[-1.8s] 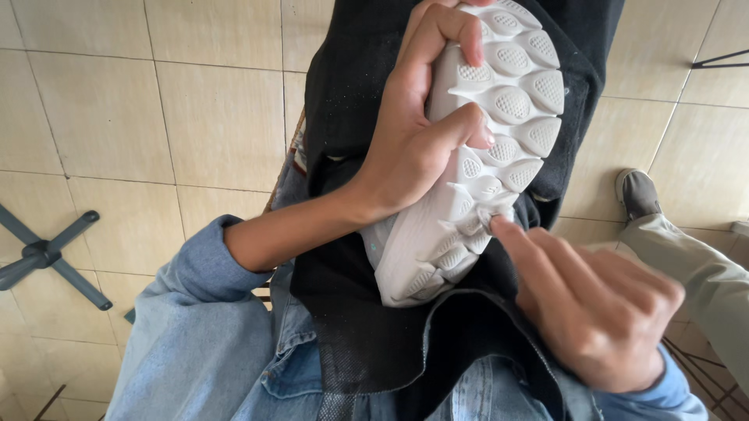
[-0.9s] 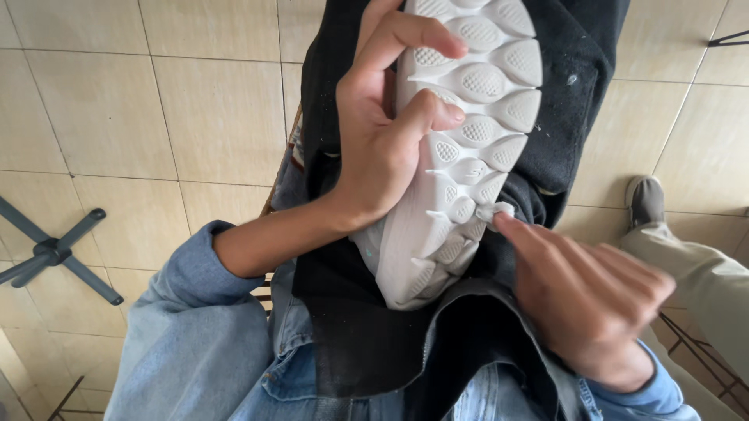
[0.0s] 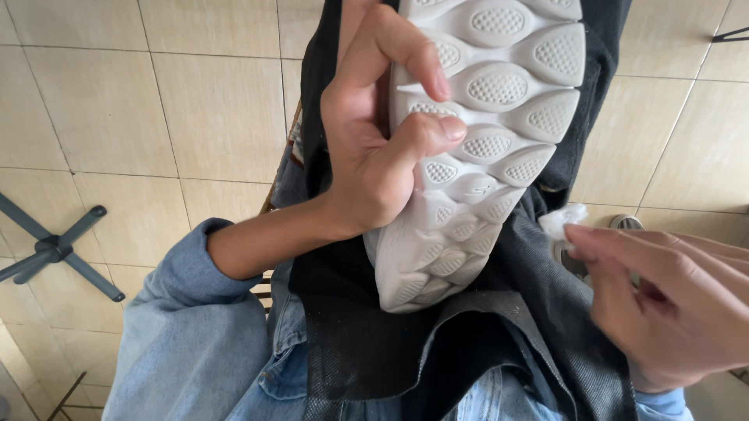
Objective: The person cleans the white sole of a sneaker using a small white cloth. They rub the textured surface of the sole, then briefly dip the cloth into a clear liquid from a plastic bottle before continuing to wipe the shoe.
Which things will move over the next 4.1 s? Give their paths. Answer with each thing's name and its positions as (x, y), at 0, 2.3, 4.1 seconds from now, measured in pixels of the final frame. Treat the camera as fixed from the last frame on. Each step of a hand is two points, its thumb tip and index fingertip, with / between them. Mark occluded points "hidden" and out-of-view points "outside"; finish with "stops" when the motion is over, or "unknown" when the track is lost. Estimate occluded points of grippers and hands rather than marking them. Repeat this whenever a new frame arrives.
small white cloth: (563, 221) (515, 218) (523, 211)
right hand: (598, 260)/(550, 232) (552, 234)/(523, 226) (582, 232)/(538, 207)

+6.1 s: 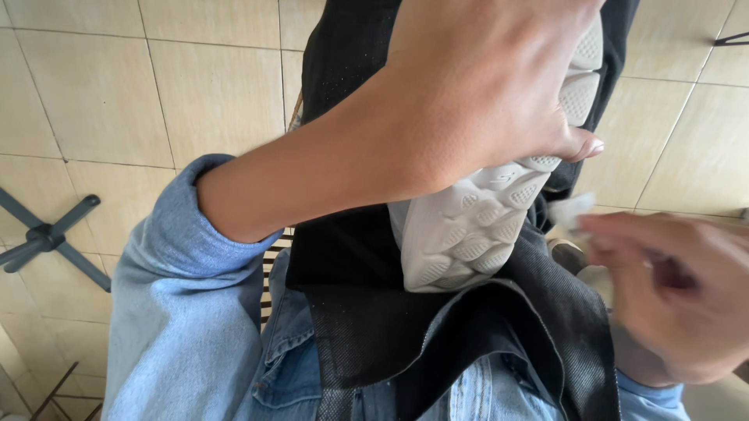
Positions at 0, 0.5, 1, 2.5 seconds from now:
white sneaker: hidden hidden (501, 156) (573, 180)
small white cloth: (570, 212) (558, 188) (575, 207) outside
right hand: (604, 226)/(585, 217) (583, 193)/(548, 204) (619, 203)/(609, 217) (720, 133)/outside

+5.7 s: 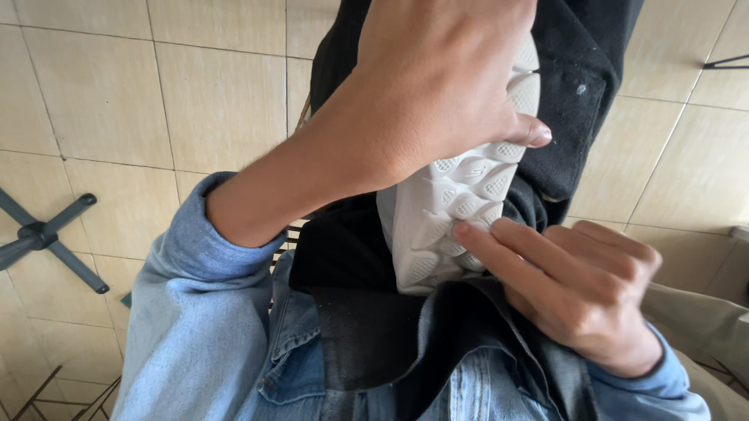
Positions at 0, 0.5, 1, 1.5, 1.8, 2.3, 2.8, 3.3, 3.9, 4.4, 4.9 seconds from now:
white sneaker: (462, 170) (464, 165) (467, 160) (461, 143) (464, 154) (484, 153) (486, 163) (477, 163) stops
small white cloth: (470, 227) (502, 221) (475, 219) (486, 221) (480, 228) (488, 239) (466, 236) (462, 235) (451, 231) (483, 238) (449, 235)
right hand: (509, 224)/(467, 226) (543, 214)/(497, 229) (483, 208)/(465, 216) (492, 214)/(484, 206) (501, 210)/(480, 221) (498, 235)/(486, 239) (480, 241)/(466, 241) (483, 231)/(463, 237) (462, 246)/(456, 236) (510, 230)/(495, 237) (473, 249)/(460, 232)

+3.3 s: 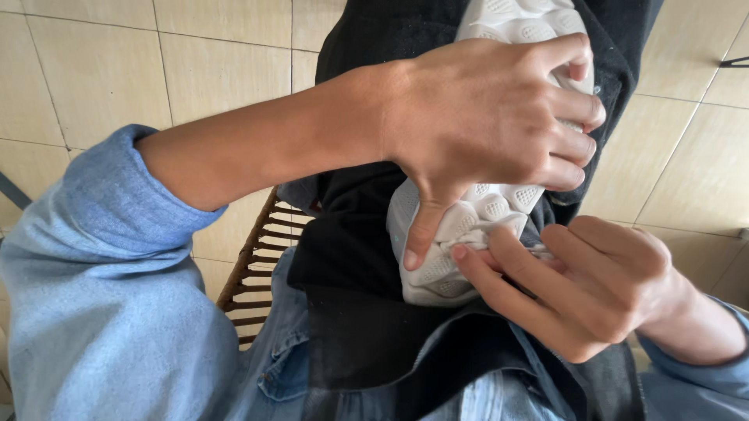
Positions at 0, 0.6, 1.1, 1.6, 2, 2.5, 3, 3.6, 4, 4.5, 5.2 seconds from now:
white sneaker: (486, 164) (478, 164) (488, 164) (483, 165) (485, 161) (479, 161) (475, 169) (475, 168) (472, 162) (463, 165) (437, 100)
small white cloth: (470, 240) (459, 236) (491, 242) (456, 239) (492, 248) (509, 240) (488, 233) (503, 226) (531, 244) (523, 232) (640, 220)
left hand: (414, 286)/(537, 158) (415, 283)/(518, 145) (416, 292)/(527, 144) (414, 282)/(521, 139) (417, 281)/(534, 158) (418, 288)/(525, 146) (414, 284)/(515, 152) (414, 288)/(535, 157) (413, 281)/(517, 147) (453, 232)/(519, 137) (520, 55)/(529, 45)
right hand: (492, 236)/(472, 241) (471, 251)/(464, 241) (520, 236)/(504, 243) (481, 254)/(467, 236) (518, 255)/(508, 257) (528, 256)/(511, 244) (512, 221)/(493, 229) (541, 215)/(503, 226) (550, 267)/(526, 246) (542, 268)/(520, 236) (651, 222)/(650, 222)

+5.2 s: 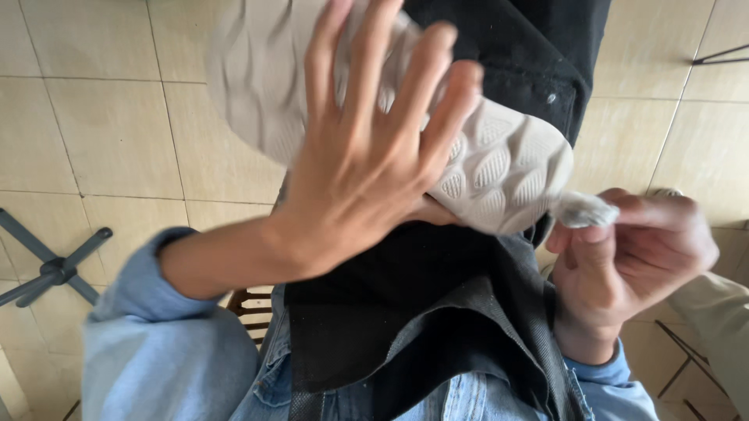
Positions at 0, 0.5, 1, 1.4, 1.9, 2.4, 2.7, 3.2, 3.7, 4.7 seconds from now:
white sneaker: (386, 123) (387, 210) (395, 227) (400, 230) (398, 234) (402, 231) (405, 235) (410, 233) (410, 223) (410, 214)
small white cloth: (584, 212) (535, 154) (540, 131) (531, 150) (553, 159) (554, 150) (556, 132) (549, 135) (547, 130) (464, 193)
left hand: (450, 80)/(453, 71) (496, 141)/(459, 145) (554, 156)/(536, 140) (540, 143)/(543, 136) (546, 167)/(549, 153) (537, 172)/(563, 124) (536, 150)/(538, 126) (532, 165)/(543, 135) (534, 158)/(530, 129) (527, 127)/(528, 169)
right hand: (591, 212)/(595, 213) (552, 161)/(553, 162) (560, 142)/(562, 140) (557, 150)/(550, 130) (534, 165)/(544, 157) (575, 148)/(576, 141) (608, 151)/(595, 132) (590, 130)/(561, 158) (560, 139)/(550, 148) (499, 189)/(474, 200)

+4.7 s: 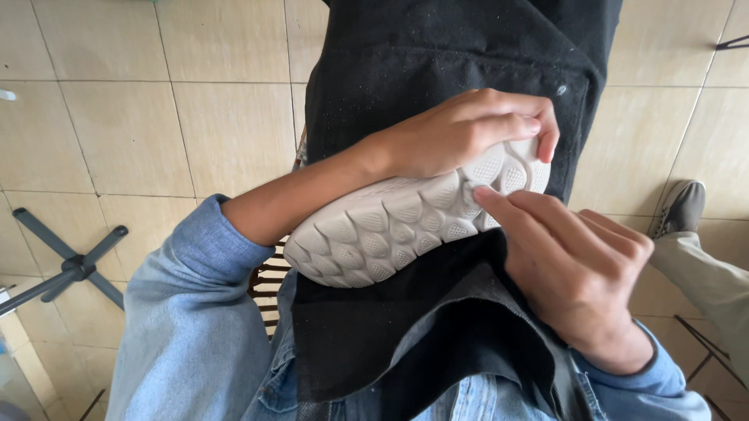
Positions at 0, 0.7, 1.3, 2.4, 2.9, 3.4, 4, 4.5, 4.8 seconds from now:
white sneaker: (415, 214) (411, 221) (411, 220) (409, 219) (410, 216) (534, 124) (478, 214) (478, 241) (484, 244)
small white cloth: (472, 191) (491, 208) (477, 191) (482, 201) (482, 189) (682, 173) (526, 214) (553, 228) (589, 235)
left hand: (539, 121)/(540, 165) (539, 128)/(537, 167) (534, 123)/(532, 161) (531, 118)/(530, 158) (529, 114)/(531, 152) unknown
right hand: (509, 186)/(482, 198) (520, 197)/(507, 202) (531, 181)/(486, 199) (532, 186)/(491, 203) (533, 182)/(488, 192) (682, 180)/(713, 163) (561, 256)/(536, 218) (592, 241)/(556, 234) (650, 260)/(618, 223)

